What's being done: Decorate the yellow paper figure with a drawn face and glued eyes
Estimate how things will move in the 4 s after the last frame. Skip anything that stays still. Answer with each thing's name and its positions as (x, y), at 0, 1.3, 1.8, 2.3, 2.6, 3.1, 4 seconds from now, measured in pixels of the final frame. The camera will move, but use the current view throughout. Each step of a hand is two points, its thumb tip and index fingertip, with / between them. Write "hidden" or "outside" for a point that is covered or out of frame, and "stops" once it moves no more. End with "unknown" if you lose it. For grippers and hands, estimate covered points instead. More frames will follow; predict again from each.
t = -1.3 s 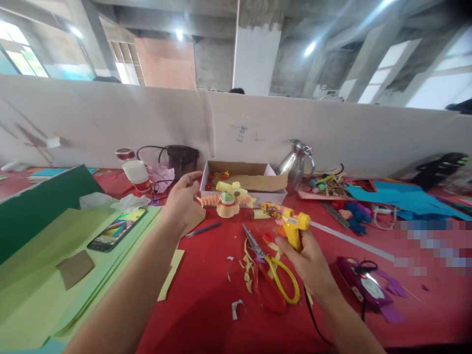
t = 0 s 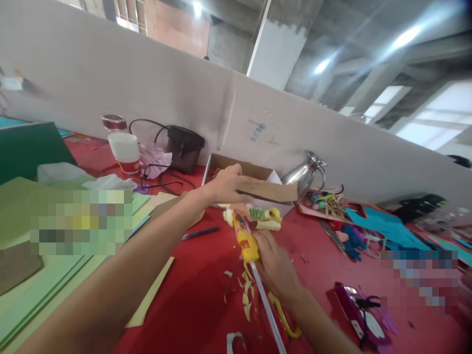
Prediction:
yellow paper figure with orange accordion arms: (254, 213) (245, 216) (241, 218) (240, 220) (241, 220) (240, 221) (238, 224)
yellow hot glue gun: (244, 236) (309, 265) (280, 250) (277, 250) (275, 250) (279, 253) (269, 248)
left hand: (246, 195)/(254, 180) (242, 244)/(242, 222) (236, 247)/(238, 223) (235, 245)/(235, 220) (236, 245)/(235, 219) (236, 245)/(235, 218) (231, 243)/(231, 215)
right hand: (254, 253)/(249, 239) (311, 281)/(306, 304) (279, 264)/(270, 275) (272, 261)/(274, 283) (270, 260)/(271, 279) (274, 267)/(276, 289) (264, 259)/(261, 256)

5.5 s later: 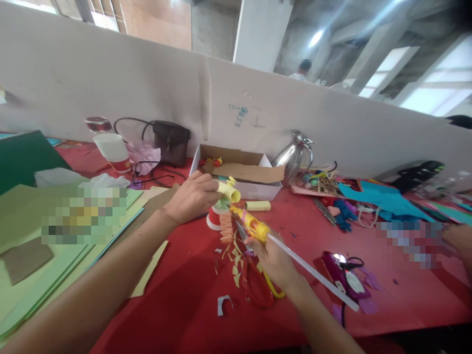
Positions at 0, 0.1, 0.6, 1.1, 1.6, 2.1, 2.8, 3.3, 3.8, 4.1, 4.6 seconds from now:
yellow hot glue gun: (253, 225) (253, 225) (251, 224) (254, 223) (253, 222) (257, 223) (254, 224) (254, 223) (287, 213) (291, 225) (299, 229)
right hand: (246, 235)/(250, 243) (246, 235)/(250, 243) (244, 232)/(245, 239) (245, 232)/(249, 243) (244, 230)/(244, 233) (247, 232)/(252, 242) (243, 231)/(245, 236) (244, 230)/(245, 236) (285, 210)/(276, 226) (287, 219)/(284, 223) (278, 235)/(275, 224)

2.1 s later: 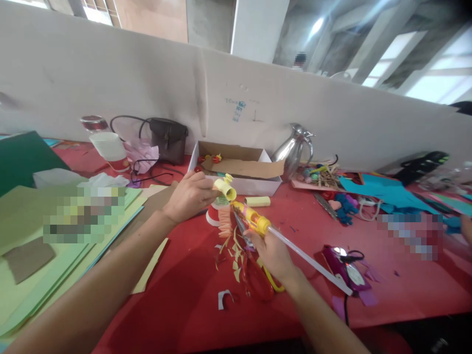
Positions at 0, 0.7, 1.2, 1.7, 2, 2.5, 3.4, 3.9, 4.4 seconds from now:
yellow paper figure with orange accordion arms: (220, 205) (220, 203) (220, 203) (220, 205) (220, 204) (220, 206) (215, 200) (219, 192) (226, 184)
yellow hot glue gun: (254, 219) (251, 220) (251, 219) (286, 208) (291, 220) (297, 224) stops
left hand: (218, 193)/(216, 198) (216, 192)/(217, 196) (216, 192)/(216, 196) (212, 198)/(215, 200) (212, 197)/(214, 200) (210, 195)/(217, 200) (206, 196)/(208, 198) (193, 188)/(193, 180) (223, 179)/(218, 157)
right hand: (246, 228)/(251, 238) (242, 227)/(244, 232) (243, 226)/(244, 232) (284, 205)/(275, 221) (287, 214)/(284, 218) (277, 230)/(274, 219) (215, 222)/(219, 200) (213, 210)/(221, 196) (214, 196)/(227, 190)

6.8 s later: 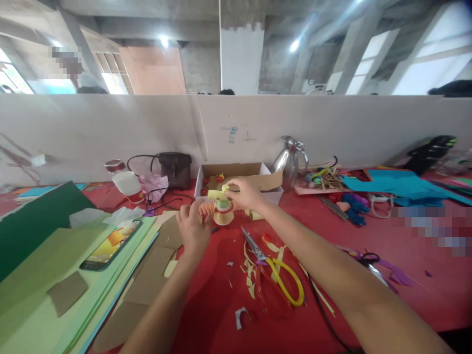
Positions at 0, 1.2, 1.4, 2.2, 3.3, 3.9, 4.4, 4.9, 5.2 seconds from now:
yellow hot glue gun: hidden (298, 232) (297, 234) (294, 213) (239, 207) (240, 205) (241, 207) (296, 220) (291, 221)
left hand: (209, 213)/(205, 200) (210, 197)/(208, 194) (210, 198)/(211, 197) (210, 193)/(207, 190) (213, 195)/(212, 193) stops
right hand: (227, 192)/(225, 186) (302, 235)/(305, 238) (295, 239)/(300, 245) (282, 221)/(283, 218) (232, 212)/(233, 208) (232, 212)/(232, 206) (235, 214)/(236, 213) (294, 220)/(296, 228) (275, 207)/(274, 204)

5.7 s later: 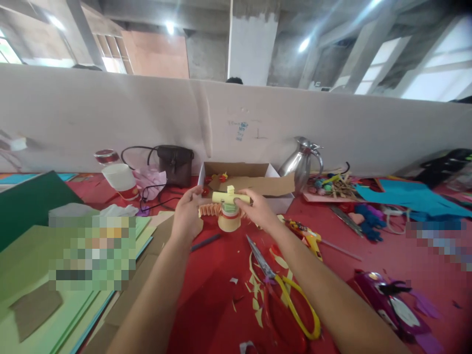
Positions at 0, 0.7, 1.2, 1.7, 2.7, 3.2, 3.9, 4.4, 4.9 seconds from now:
left hand: (202, 194)/(205, 188) (201, 196)/(201, 191) (211, 199)/(208, 198) (214, 196)/(210, 197) (221, 200)/(217, 198) (221, 199)/(218, 192) (224, 200)/(220, 194) (222, 203)/(219, 198) (222, 204)/(219, 197)

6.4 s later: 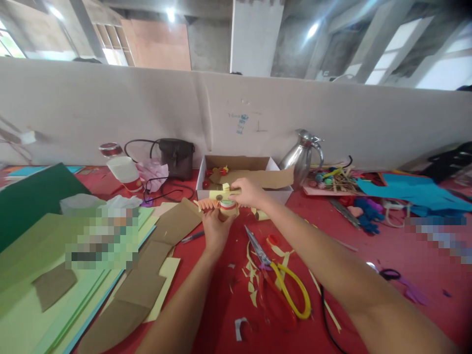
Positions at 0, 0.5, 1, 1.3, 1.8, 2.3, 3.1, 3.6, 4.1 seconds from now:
right hand: (229, 198)/(229, 196) (233, 190)/(229, 178) (244, 199)/(239, 184) (233, 193)/(228, 187) (233, 191)/(227, 186) (241, 192)/(235, 178) (228, 193)/(227, 188) (228, 193)/(230, 193) (244, 196)/(239, 179)

